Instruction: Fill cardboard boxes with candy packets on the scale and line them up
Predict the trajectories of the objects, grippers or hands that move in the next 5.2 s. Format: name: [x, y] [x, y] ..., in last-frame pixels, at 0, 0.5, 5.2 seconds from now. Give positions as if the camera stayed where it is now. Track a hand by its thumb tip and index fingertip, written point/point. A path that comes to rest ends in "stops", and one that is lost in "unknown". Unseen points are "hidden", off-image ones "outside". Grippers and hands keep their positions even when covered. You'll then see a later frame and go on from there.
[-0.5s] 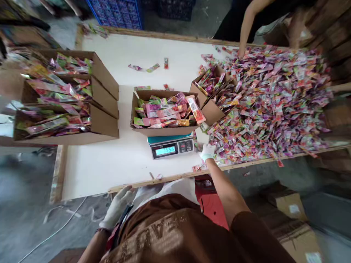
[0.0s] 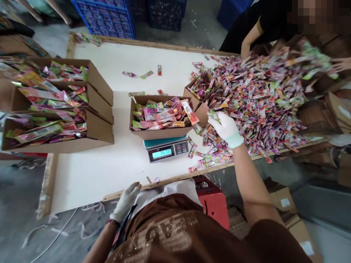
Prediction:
handful of candy packets: [213, 115] [184, 105] hidden
left hand: [144, 183]/[143, 184] [139, 189]/[139, 191] [120, 162]/[119, 166]
right hand: [207, 121]/[207, 119] [191, 111]/[191, 110] [191, 163]/[188, 161]

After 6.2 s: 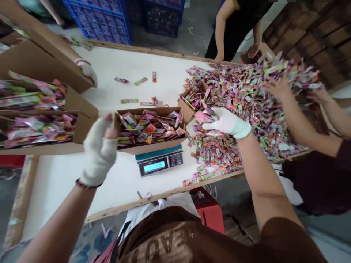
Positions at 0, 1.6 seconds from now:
left hand: [114, 129]/[111, 116] [107, 163]/[108, 153]
right hand: [199, 125]/[196, 121] [215, 141]/[215, 141]

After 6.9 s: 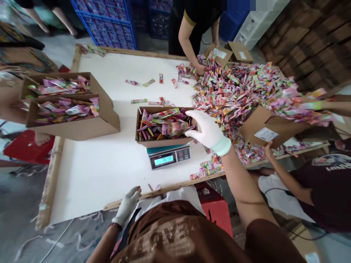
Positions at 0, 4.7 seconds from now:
cardboard box of candy: [166, 126] [77, 115]
left hand: [142, 190]/[141, 188] [119, 130]/[131, 132]
right hand: [189, 131]/[188, 117] [175, 142]/[172, 139]

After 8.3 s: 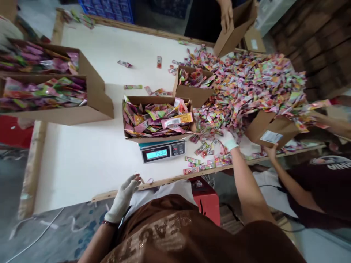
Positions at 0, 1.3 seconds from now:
handful of candy packets: [222, 133] [241, 131]
left hand: [140, 177]/[140, 175] [107, 116]/[114, 114]
right hand: [212, 129]/[214, 126] [233, 126]/[237, 125]

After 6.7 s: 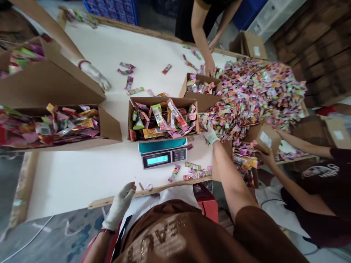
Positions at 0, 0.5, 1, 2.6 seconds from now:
left hand: [136, 189]/[135, 185] [130, 195]/[131, 189] [124, 194]/[126, 187] [116, 145]/[118, 138]

